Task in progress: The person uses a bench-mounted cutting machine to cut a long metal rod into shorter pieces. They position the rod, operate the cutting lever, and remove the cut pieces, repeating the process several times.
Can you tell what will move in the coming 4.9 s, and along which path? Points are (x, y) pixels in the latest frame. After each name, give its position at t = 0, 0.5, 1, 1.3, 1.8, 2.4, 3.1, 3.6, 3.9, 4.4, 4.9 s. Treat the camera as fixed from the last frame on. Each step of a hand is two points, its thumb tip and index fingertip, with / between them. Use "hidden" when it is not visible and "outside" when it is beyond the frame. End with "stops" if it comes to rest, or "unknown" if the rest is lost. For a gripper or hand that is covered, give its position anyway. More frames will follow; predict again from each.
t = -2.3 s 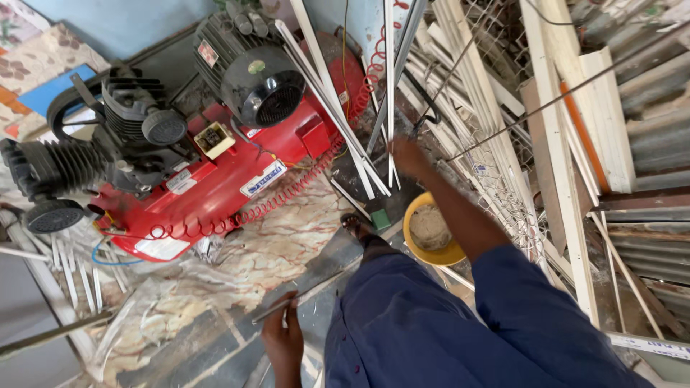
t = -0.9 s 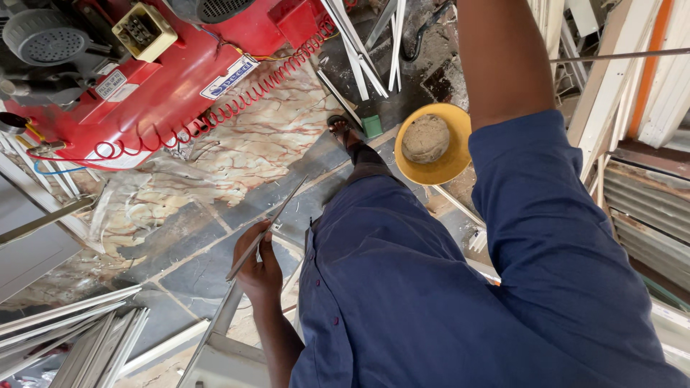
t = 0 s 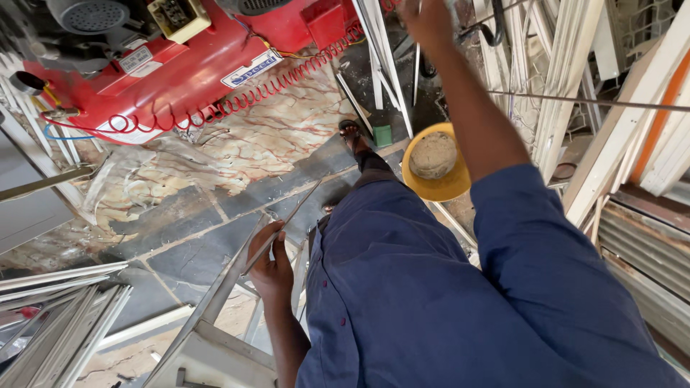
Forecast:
long thin white-grey rod: (280, 228) (293, 224) (293, 273) (283, 302) outside outside outside outside outside outside outside
left hand: (280, 231)/(278, 225) (295, 227)/(292, 221) (294, 263)/(285, 254) (286, 307)/(273, 308) outside outside outside outside outside outside outside
right hand: (405, 5)/(407, 3) (387, 159)/(387, 153) (315, 163)/(306, 157) (309, 245)/(295, 252) (322, 324)/(318, 323) (336, 337)/(337, 337) outside outside outside outside outside

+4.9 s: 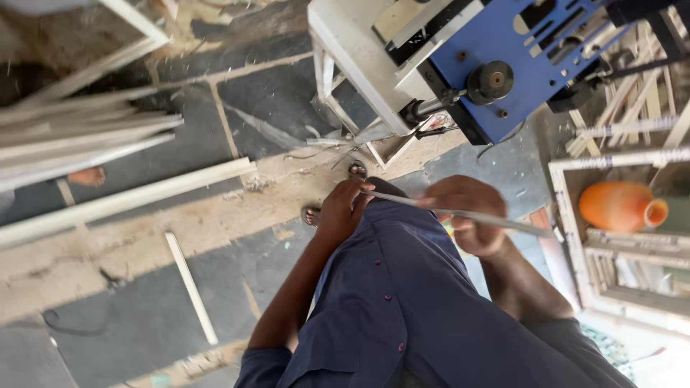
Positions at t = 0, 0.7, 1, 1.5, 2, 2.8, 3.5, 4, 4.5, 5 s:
long thin white-grey rod: (447, 211) (301, 161) (314, 142) (324, 116) (333, 104) (365, 101) (402, 75) (399, 82) (399, 86) (397, 89)
cutting machine head with teal motor and black lever handle: hidden outside outside outside outside outside outside outside (402, 16) (404, 15)
left hand: (369, 196)/(368, 188) (243, 205)/(236, 208) (234, 192)/(229, 199) (232, 165)/(220, 175) (256, 143)/(243, 158) (350, 116)/(353, 130) outside outside/(427, 12) (411, 4)/(392, 43) outside/(409, 43)
right hand: (454, 226)/(434, 206) (327, 151)/(317, 142) (342, 127)/(341, 117) (343, 103)/(335, 102) (340, 96)/(342, 90) (358, 124)/(353, 120) (383, 84)/(392, 76) (369, 98)/(400, 86) stops

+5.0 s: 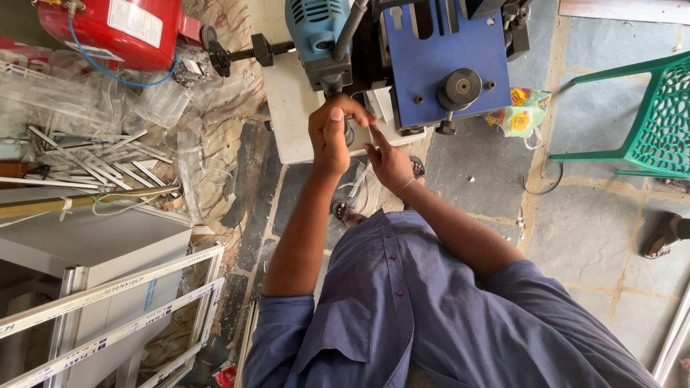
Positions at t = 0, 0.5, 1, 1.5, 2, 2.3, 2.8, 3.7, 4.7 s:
cutting machine head with teal motor and black lever handle: (341, 119) (329, 69) (323, 53) (315, 59) (329, 122) (329, 120) (334, 104) (314, 57) (330, 123)
left hand: (334, 107)/(361, 122) (312, 46)/(355, 44) (308, 31)/(334, 68) (297, 38)/(327, 71) (316, 113)/(340, 135) (318, 111)/(342, 134) (324, 92)/(347, 119) (301, 38)/(329, 70) (320, 117)/(342, 136)

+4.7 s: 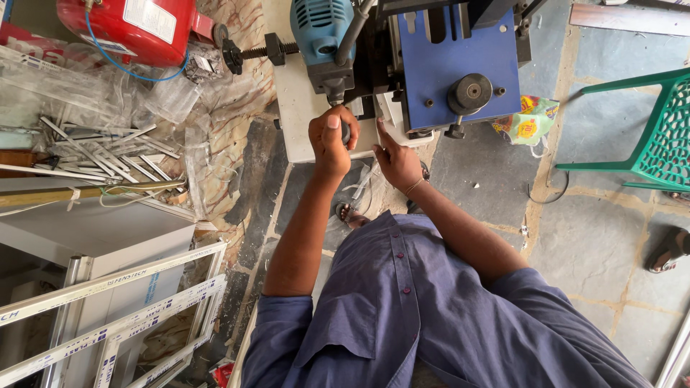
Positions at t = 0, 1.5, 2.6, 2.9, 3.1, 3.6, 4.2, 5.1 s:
cutting machine head with teal motor and black lever handle: (340, 123) (334, 57) (347, 121) (346, 115) (342, 89) (334, 61) (331, 74) (348, 127)
left hand: (331, 116)/(351, 136) (327, 32)/(346, 64) (346, 113)/(358, 129) (343, 108)/(359, 124) (338, 76)/(354, 97) (330, 38)/(345, 69) (324, 54)/(342, 80) (343, 125)/(358, 137)

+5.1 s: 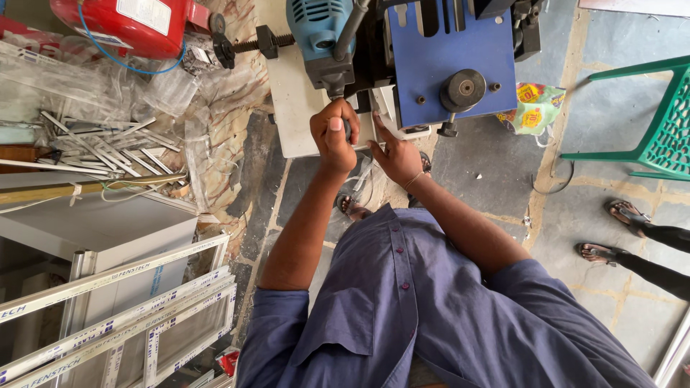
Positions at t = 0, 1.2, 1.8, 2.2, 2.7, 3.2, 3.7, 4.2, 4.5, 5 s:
long thin white-grey rod: (378, 113) (380, 107) (382, 106) (383, 100) (384, 105) (383, 99) (414, 147) (436, 195) (441, 219) (458, 245)
cutting machine head with teal motor and black lever handle: (341, 121) (322, 53) (335, 101) (341, 106) (347, 91) (337, 37) (344, 47) stops
left hand: (333, 120)/(351, 132) (304, 35)/(328, 60) (322, 97)/(343, 111) (332, 103)/(350, 116) (338, 86)/(354, 101) (326, 11)/(347, 40) (358, 110)/(334, 94) (413, 173)/(419, 166) (427, 209)/(430, 205) (412, 215)/(414, 207)
right hand: (370, 145)/(376, 112) (370, 143)/(377, 109) (372, 140)/(381, 106) (374, 135)/(382, 101) (374, 136)/(381, 102) (374, 134)/(381, 100) (433, 231)/(432, 200) (499, 310)/(499, 292) (527, 290)/(529, 281) (597, 368)/(579, 343)

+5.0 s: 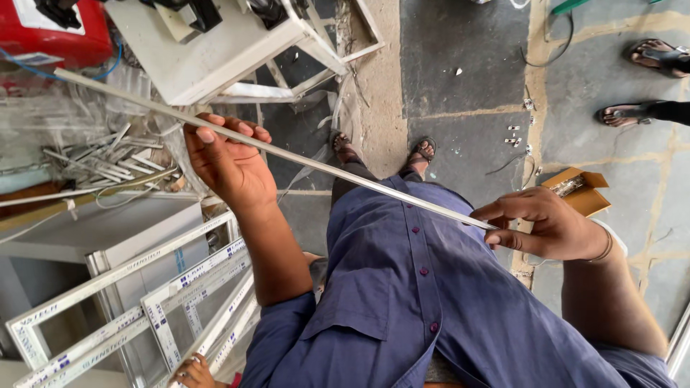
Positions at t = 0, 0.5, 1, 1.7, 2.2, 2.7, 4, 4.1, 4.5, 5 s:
long thin white-grey rod: (278, 151) (304, 143) (282, 122) (222, 23) (327, 80) (326, 127) (230, 84) (229, 83) (220, 87) (237, 94)
left hand: (204, 133)/(216, 123) (262, 132)/(245, 79) (253, 146)/(222, 55) (318, 100)/(308, 53) (361, 117)/(362, 97) (313, 112)/(306, 98) (242, 92)/(248, 76) (235, 89)/(237, 70) (236, 95)/(227, 77) (238, 89)/(234, 85)
right hand: (491, 243)/(473, 222) (444, 256)/(420, 244) (409, 240)/(392, 229) (374, 183)/(368, 166) (398, 150)/(404, 140) (329, 146)/(329, 136) (257, 97)/(263, 84) (258, 97)/(267, 90) (252, 99)/(259, 95) (240, 101)/(246, 95)

